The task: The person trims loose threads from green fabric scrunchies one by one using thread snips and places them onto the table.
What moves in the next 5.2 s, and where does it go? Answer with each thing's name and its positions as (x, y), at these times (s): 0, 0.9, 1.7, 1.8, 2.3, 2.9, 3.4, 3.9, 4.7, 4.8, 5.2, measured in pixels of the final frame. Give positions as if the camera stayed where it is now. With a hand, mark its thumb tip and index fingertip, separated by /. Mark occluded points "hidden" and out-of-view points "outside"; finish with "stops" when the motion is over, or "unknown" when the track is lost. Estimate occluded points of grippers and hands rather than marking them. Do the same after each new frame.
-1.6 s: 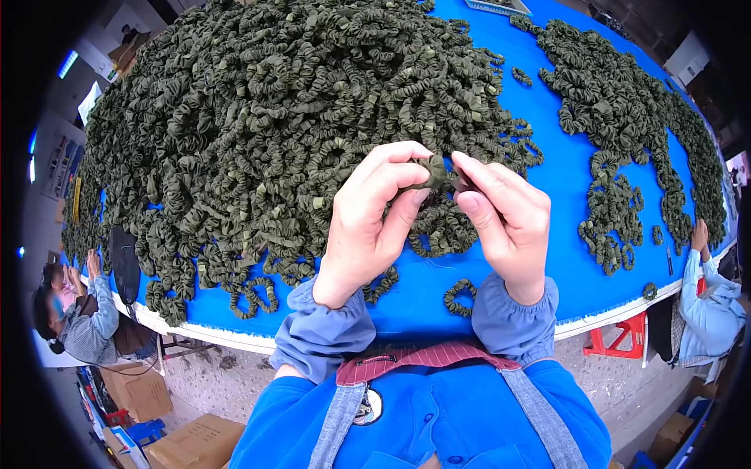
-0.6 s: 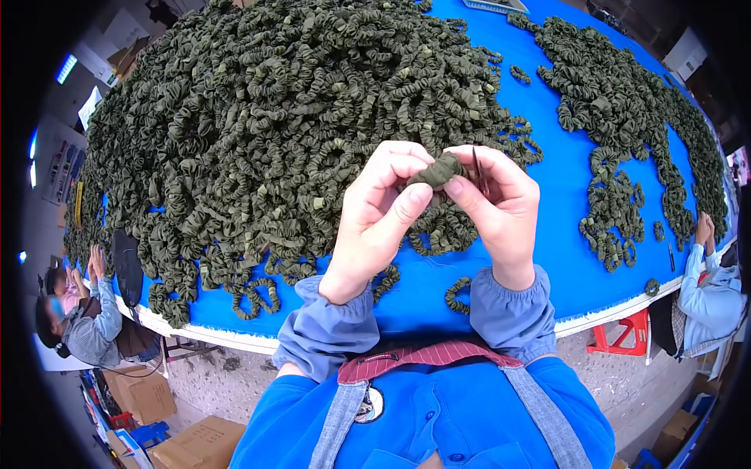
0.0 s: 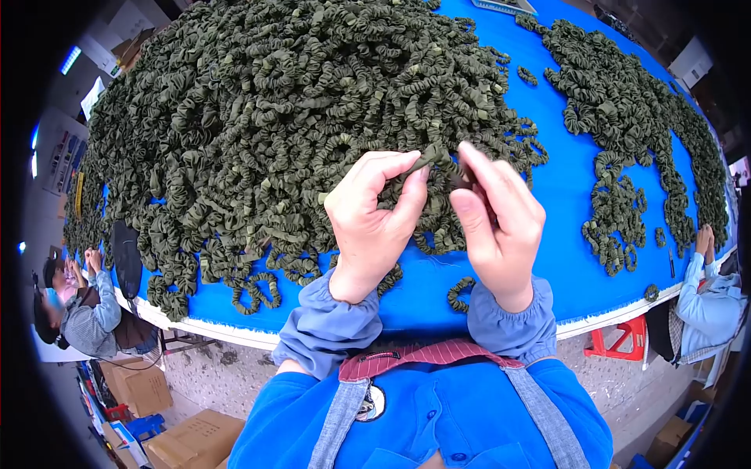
green fabric scrunchie: (429, 161) (426, 168) (434, 162) (434, 162) (441, 167) (437, 161) (443, 170) (445, 175) (444, 172) (446, 174) (419, 158)
thread snips: (466, 177) (444, 174) (480, 168) (473, 172) (479, 159) (455, 170) (478, 205) (468, 206) (480, 199) (475, 200) (466, 189)
left hand: (418, 177)/(417, 157) (420, 183)/(416, 167) (423, 181)/(418, 164) (426, 181)/(423, 163) (446, 186)/(454, 171) (433, 173)/(443, 160) (446, 188)/(444, 177) (439, 190)/(439, 182) (443, 189)/(441, 180) (443, 189)/(442, 180) (415, 166)/(417, 159)
right hand: (446, 196)/(459, 157) (439, 189)/(445, 159) (455, 171)/(463, 149) (451, 172)/(458, 152) (456, 167)/(457, 154) (450, 186)/(458, 155) (459, 191)/(461, 170) (462, 195)/(455, 178) (459, 191)/(461, 180) (460, 192)/(463, 183) (462, 204)/(468, 187)

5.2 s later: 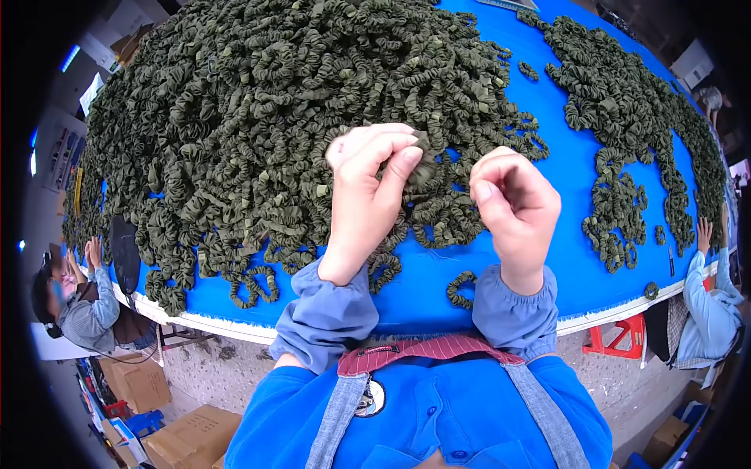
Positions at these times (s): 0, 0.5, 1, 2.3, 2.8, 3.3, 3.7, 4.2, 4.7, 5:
green fabric scrunchie: (419, 150) (433, 152) (423, 146) (616, 191) (590, 178) stops
thread snips: (467, 181) (455, 166) (477, 152) hidden hidden hidden hidden hidden hidden hidden
left hand: (415, 157)/(417, 150) (425, 166)/(431, 157) (422, 161)/(433, 151) (400, 173)/(415, 148) (76, 304)/(66, 246) unknown
right hand: (463, 195)/(469, 178) (448, 184)/(454, 144) (465, 173)/(472, 139) (635, 194)/(640, 198) unknown

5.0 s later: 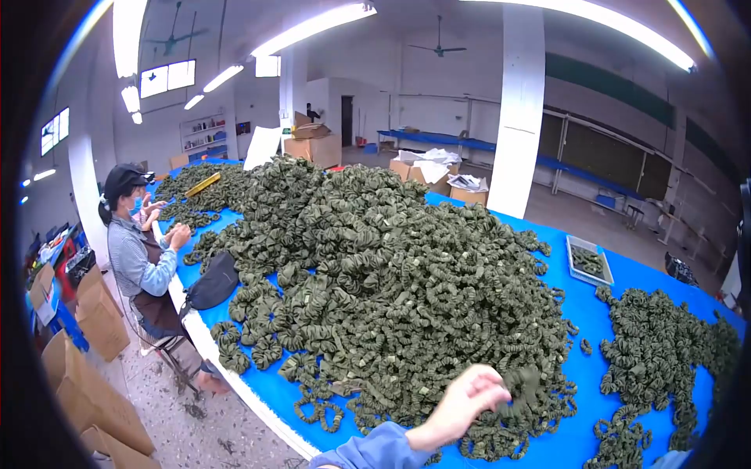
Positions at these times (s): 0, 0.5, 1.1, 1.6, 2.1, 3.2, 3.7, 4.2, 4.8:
thread snips: hidden hidden hidden (551, 401) (557, 399) (549, 396) (525, 390) (518, 396) (518, 394)
green fabric scrunchie: (520, 388) (468, 345) (514, 382) (522, 392) (521, 391) (517, 398) (506, 379) (511, 387) (512, 385)
left hand: (502, 400)/(502, 391) (447, 355)/(445, 340) (494, 385)/(495, 368) (507, 400)/(514, 390) (506, 399)/(511, 392) (509, 405)/(517, 398) (501, 386)/(509, 380) (504, 393)/(512, 387) (505, 392)/(512, 386)

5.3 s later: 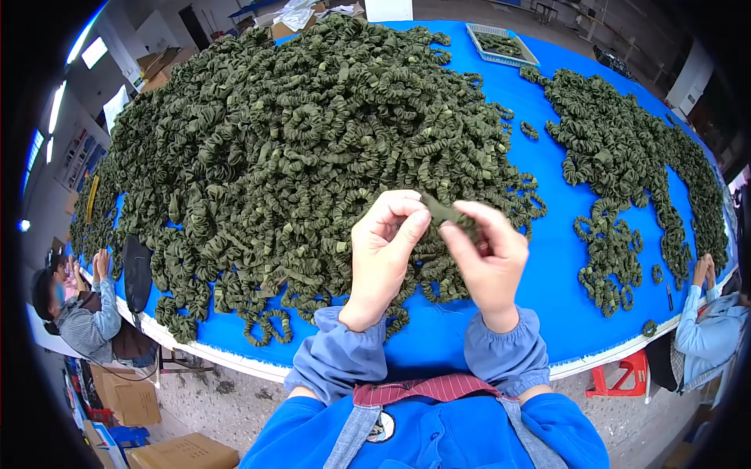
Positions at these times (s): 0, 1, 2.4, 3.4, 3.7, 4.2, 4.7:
thread snips: (480, 238) (487, 208) hidden (505, 236) (505, 238) (482, 233) (461, 227)
green fabric scrunchie: (445, 215) (445, 206) (464, 209) (461, 231) (459, 231) (449, 228) (447, 219)
left hand: (426, 217)/(431, 205) (430, 220)/(431, 207) (444, 236)/(449, 218) (457, 261)/(456, 239) (454, 253)/(454, 235) (445, 242)/(447, 229) (442, 238)/(444, 226)
right hand: (448, 234)/(452, 213) (466, 211)/(468, 193) (475, 218)/(480, 196) (470, 231)/(473, 204) (467, 234)/(467, 212) (460, 237)/(466, 210) (460, 239)/(464, 216)

